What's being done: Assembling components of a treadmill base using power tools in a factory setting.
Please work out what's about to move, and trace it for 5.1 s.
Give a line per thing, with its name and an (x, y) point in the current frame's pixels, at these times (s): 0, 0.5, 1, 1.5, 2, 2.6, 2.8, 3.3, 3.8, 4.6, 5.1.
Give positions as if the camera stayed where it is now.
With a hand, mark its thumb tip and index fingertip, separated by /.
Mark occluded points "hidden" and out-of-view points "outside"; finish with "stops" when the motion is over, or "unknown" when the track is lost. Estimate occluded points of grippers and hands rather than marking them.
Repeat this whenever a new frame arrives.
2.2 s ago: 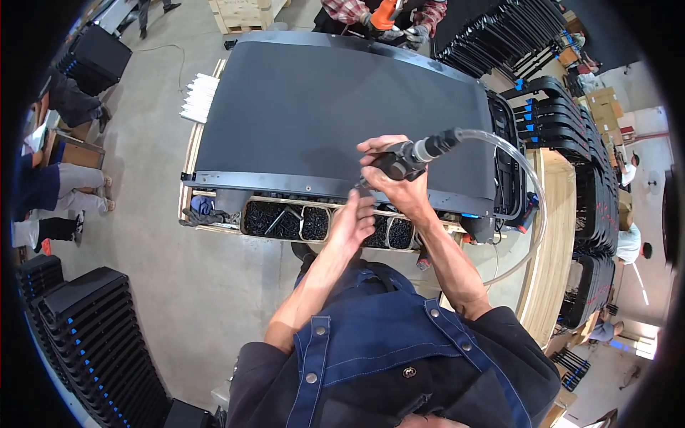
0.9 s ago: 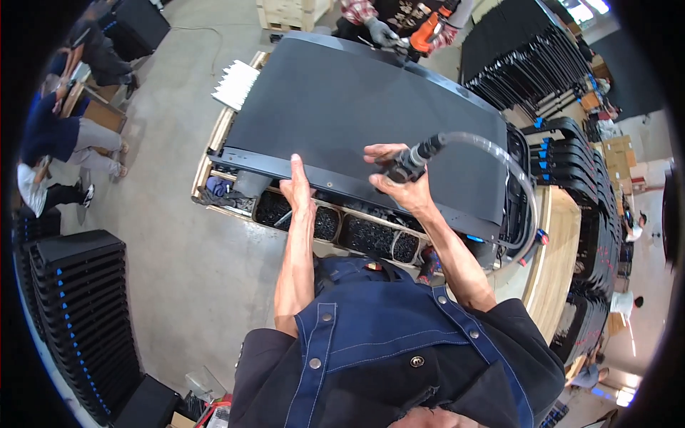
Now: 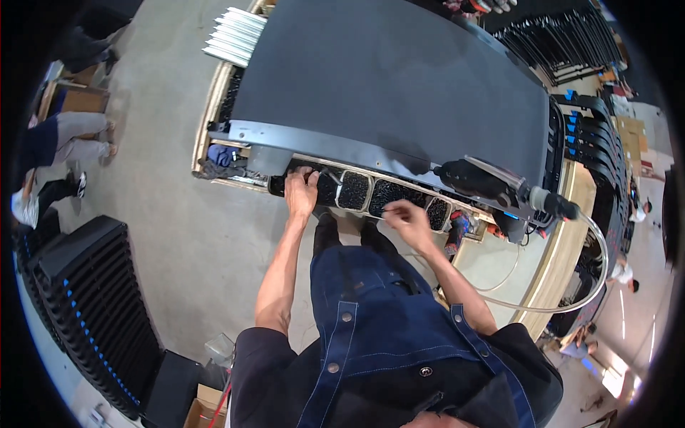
black pneumatic screwdriver: (492, 184) (492, 184) (492, 184) (492, 184) (492, 184) (501, 165) (504, 174) (496, 170) (488, 172) (480, 175) (522, 178)
metal socket wrench: (334, 178) (339, 192) (352, 264) (408, 240) (396, 268) (401, 209) (403, 208) (410, 206) (413, 205) (337, 190) (337, 190)
left hand: (316, 173)/(309, 169) (323, 188)/(323, 171) (362, 217)/(364, 224) (418, 241)/(414, 233) (404, 219)/(399, 222) (409, 159)/(414, 163) (416, 158)/(417, 161) (413, 171)/(407, 169) (417, 178)/(414, 169) (372, 184)/(370, 179) (366, 171)/(372, 171)
right hand: (386, 216)/(386, 210) (356, 207)/(357, 202) (387, 208)/(381, 203) (432, 243)/(438, 237) (460, 207)/(466, 185) (455, 178)/(469, 127) (463, 181)/(481, 142) (462, 181)/(475, 146) (462, 186)/(478, 157) (446, 162)/(457, 140) (503, 165)/(519, 145)

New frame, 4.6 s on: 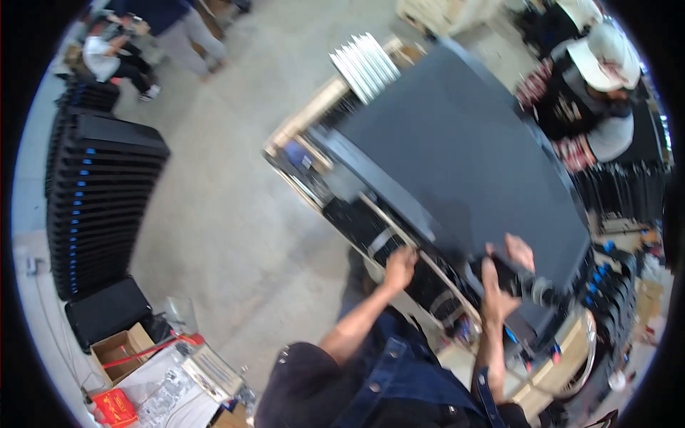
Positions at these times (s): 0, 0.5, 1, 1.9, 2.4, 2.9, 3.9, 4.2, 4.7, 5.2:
black pneumatic screwdriver: (514, 280) (545, 295) (476, 410) (502, 364) (502, 364) (502, 364) (502, 364) (502, 364) (502, 364) hidden
orange pneumatic screwdriver: hidden hidden hidden hidden hidden (489, 370) outside (475, 424) (487, 415) (504, 390)
handful of black screws: hidden hidden hidden hidden hidden hidden (409, 274) (413, 272) (410, 276) (437, 334)
left hand: (413, 254)/(413, 249) (416, 239)/(420, 243) (429, 229)/(436, 231) (364, 296)/(360, 297) (402, 262)/(401, 251) (405, 278)/(407, 266) (414, 266)/(418, 270) (413, 261)/(418, 268) (414, 261)/(420, 265) (446, 325)/(450, 327)
right hand: (491, 260)/(510, 246) (535, 279)/(552, 270) (477, 400)/(473, 404) (493, 376)/(485, 374) (470, 352)/(475, 349) (487, 361)/(490, 358) outside/(483, 422) (487, 426)/(488, 420) (497, 413)/(498, 406) (508, 385)/(519, 374)

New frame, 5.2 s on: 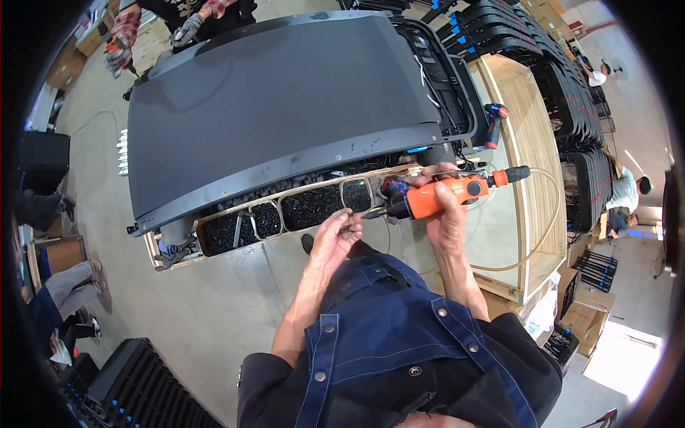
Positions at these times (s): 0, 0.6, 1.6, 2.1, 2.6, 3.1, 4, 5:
orange pneumatic screwdriver: (447, 194) (498, 161) (471, 109) (469, 110) (488, 128) (458, 149) (374, 125) (367, 147)
handful of black screws: (346, 228) (411, 187) (400, 195) (408, 190) (396, 181) (373, 186) (334, 208) (289, 213)
left hand: (341, 215)/(348, 211) (406, 171)/(412, 172) (401, 180)/(406, 180) (408, 179)/(410, 176) (387, 175)/(392, 173) (372, 179)/(370, 176) (327, 197)/(339, 194) (281, 204)/(293, 201)
right hand: (440, 187)/(442, 165) (484, 157)/(492, 138) (447, 120)/(447, 103) (445, 118)/(447, 102) (480, 126)/(475, 103) (450, 141)/(451, 124) (337, 141)/(344, 117) (352, 144)/(355, 121)

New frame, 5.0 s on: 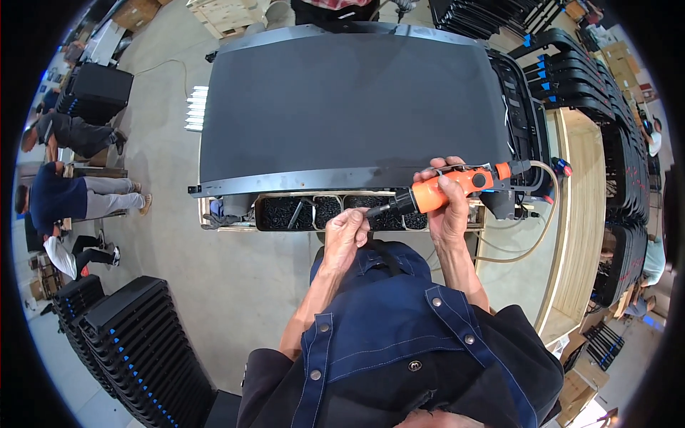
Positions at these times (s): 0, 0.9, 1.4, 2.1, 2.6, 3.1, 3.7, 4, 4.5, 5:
orange pneumatic screwdriver: (452, 187) (303, 181) (278, 199) (285, 162) (313, 164) (270, 174) (185, 177) (186, 180) (365, 231) (510, 255)
handful of black screws: (361, 220) (320, 200) (319, 199) (301, 219) (284, 214) (254, 222) (282, 229) (294, 232) (313, 237) hidden
left hand: (356, 210)/(367, 210) (308, 177)/(324, 186) (314, 184)/(324, 196) (296, 213)/(307, 209) (275, 214)/(284, 206) (249, 219)/(256, 215) (229, 187)/(237, 197) (242, 204)/(248, 221) (314, 216)/(323, 225) (354, 207)/(353, 208)
right hand: (441, 181)/(447, 159) (283, 183)/(288, 154) (276, 193)/(268, 174) (269, 176)/(265, 155) (294, 167)/(299, 133) (249, 178)/(258, 146) (182, 194)/(171, 174) (183, 198)/(173, 180) (355, 224)/(375, 217) (500, 246)/(506, 249)

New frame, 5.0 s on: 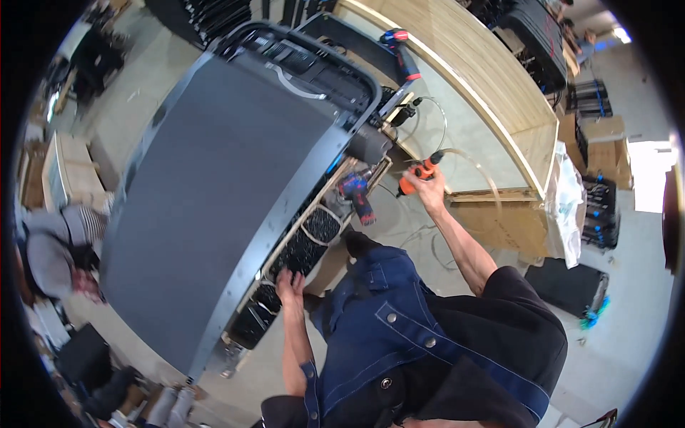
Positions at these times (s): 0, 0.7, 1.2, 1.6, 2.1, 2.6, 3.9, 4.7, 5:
orange pneumatic screwdriver: (420, 174) (379, 141) (433, 104) hidden hidden hidden hidden hidden hidden
steel roller with black pulley: hidden hidden (467, 70) (426, 100) (444, 86) (464, 47) (394, 84) (395, 103) (295, 131)
black rubber drive belt: hidden hidden hidden hidden hidden hidden (350, 39) (396, 82) (311, 43)
left hand: (281, 270)/(284, 267) (310, 265)/(311, 264) (452, 124)/(451, 123) (459, 85)/(454, 79) (458, 80)/(454, 77) (482, 68)/(491, 53) (387, 76)/(380, 81) (397, 83)/(365, 92) (323, 39)/(293, 54)
right hand: (406, 173)/(415, 167) (377, 163)/(382, 151) (483, 91)/(477, 91) (414, 118)/(414, 122) (437, 101)/(436, 103) (519, 79)/(496, 83) (364, 30)/(359, 39) (406, 90)/(400, 77) (319, 58)/(292, 39)

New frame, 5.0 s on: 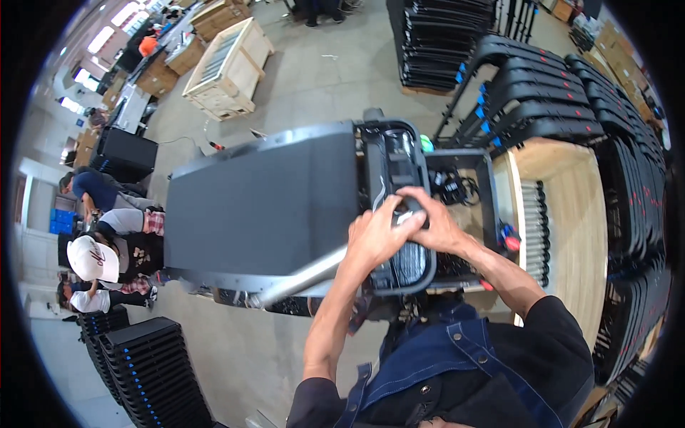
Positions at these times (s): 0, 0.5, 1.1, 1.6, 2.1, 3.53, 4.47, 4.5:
steel roller with black pulley: (326, 265) (331, 118) (320, 132) (345, 203) (368, 204) (378, 200) hidden hidden
black rubber drive belt: (412, 209) (394, 96) hidden hidden (369, 124) (377, 118) stops
black bolt: hidden hidden hidden hidden hidden (446, 258) (386, 311) (387, 309)
left hand: (418, 219)/(395, 201) (325, 143)/(320, 140) (299, 205)/(287, 198) (356, 299)/(351, 297) (365, 304)/(361, 304) (377, 286)/(367, 290) (383, 312)/(382, 309) (382, 312)/(382, 308)
right hand: (400, 231)/(403, 191) (381, 85)/(390, 99) (296, 123)/(321, 132) (322, 113)/(344, 118) (359, 119)/(373, 124) (441, 266)/(444, 262) (393, 315)/(392, 306) (392, 315)/(391, 305)

